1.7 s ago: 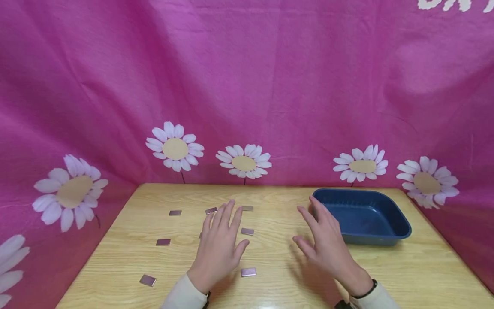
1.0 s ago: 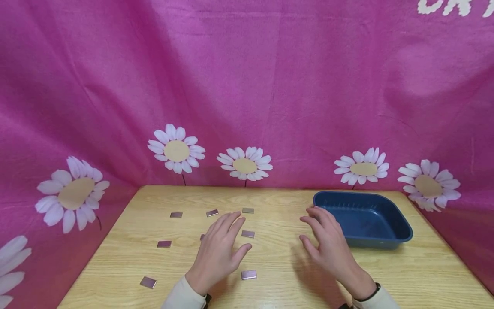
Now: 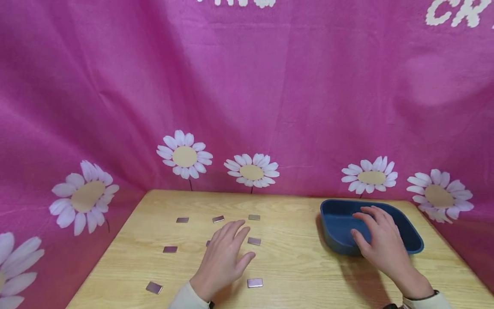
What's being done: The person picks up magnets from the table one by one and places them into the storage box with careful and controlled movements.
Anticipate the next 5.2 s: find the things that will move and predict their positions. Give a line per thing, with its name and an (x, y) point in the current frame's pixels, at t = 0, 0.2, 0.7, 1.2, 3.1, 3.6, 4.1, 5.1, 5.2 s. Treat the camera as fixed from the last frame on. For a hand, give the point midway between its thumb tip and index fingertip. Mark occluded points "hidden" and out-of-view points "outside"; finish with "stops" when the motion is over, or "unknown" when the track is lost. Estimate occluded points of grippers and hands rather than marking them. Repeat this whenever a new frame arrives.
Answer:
dark blue plastic storage box: (369, 227) (369, 227) (369, 227) (369, 227) hidden hidden (367, 236) (359, 240) (358, 240)
left hand: (255, 236) (252, 236) (248, 235) (245, 235) (240, 241) (239, 243) stops
right hand: (351, 222) (364, 218) (393, 216) (398, 218) unknown

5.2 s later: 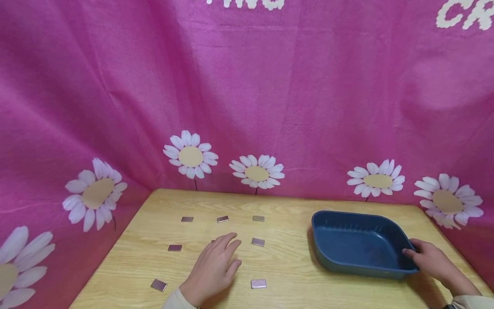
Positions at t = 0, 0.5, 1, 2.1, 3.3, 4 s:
dark blue plastic storage box: (364, 244) (357, 247) (350, 251) (341, 257) (327, 263) (320, 264)
left hand: (244, 247) (242, 248) (242, 249) (274, 247) (268, 252) (255, 246)
right hand: (397, 244) (391, 246) (384, 248) (376, 251) (363, 253) (358, 255)

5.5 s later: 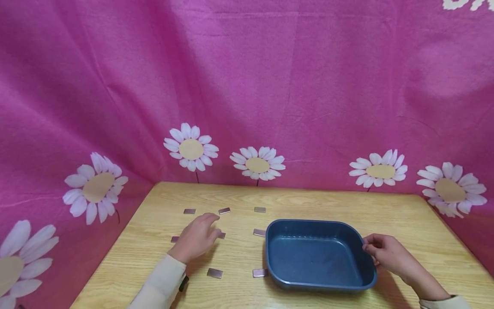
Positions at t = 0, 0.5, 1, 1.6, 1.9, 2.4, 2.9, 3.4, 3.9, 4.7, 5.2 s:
small rectangular silver magnet: (190, 211) (190, 211) (190, 211) (190, 210) (190, 211) (191, 212) (193, 204) (233, 199) (244, 212) (258, 219) (260, 220)
left hand: (224, 221) (205, 211) (193, 210) (193, 211) (192, 212) (191, 213) (196, 204) (232, 202) (243, 213) (257, 219) (259, 221)

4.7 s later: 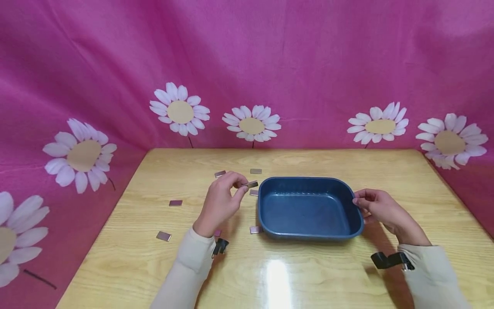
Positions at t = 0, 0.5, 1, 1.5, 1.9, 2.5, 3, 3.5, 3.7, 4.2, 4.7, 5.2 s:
small rectangular silver magnet: (252, 185) (254, 185) (260, 192) (268, 199) (274, 209) (280, 209) (292, 204) (295, 206) (296, 207) (302, 219) stops
left hand: (251, 185) (253, 186) (259, 193) (267, 197) (273, 206) (279, 205) (289, 199) (295, 199) (298, 200) (297, 199) (246, 185) (232, 187)

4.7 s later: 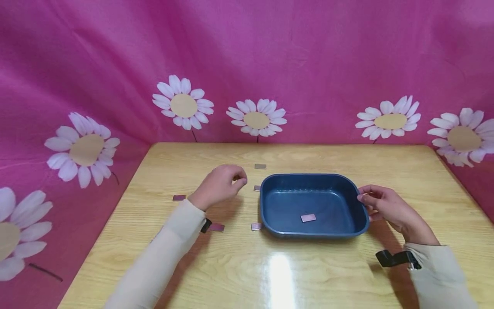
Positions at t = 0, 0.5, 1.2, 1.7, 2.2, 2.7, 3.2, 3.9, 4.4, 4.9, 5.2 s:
left hand: (251, 181) (236, 183) (206, 175) (187, 181) (183, 191) (182, 195) (181, 195) (182, 196) (181, 196) (180, 194) (182, 190)

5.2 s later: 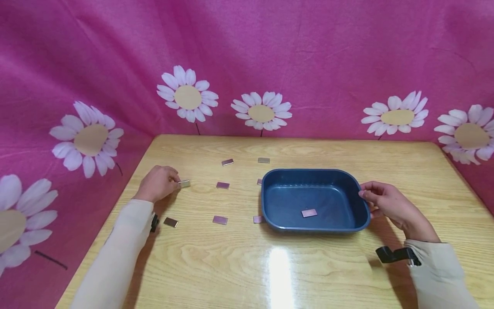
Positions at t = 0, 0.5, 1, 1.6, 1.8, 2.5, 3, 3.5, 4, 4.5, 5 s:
small rectangular silver magnet: (184, 184) (199, 175) (222, 174) (230, 172) (231, 172) (253, 173) (271, 179) (288, 184) (297, 190) (296, 194) (295, 197)
left hand: (186, 183) (200, 175) (221, 173) (230, 172) (230, 172) (252, 172) (269, 178) (286, 182) (294, 186) (294, 190) (297, 193)

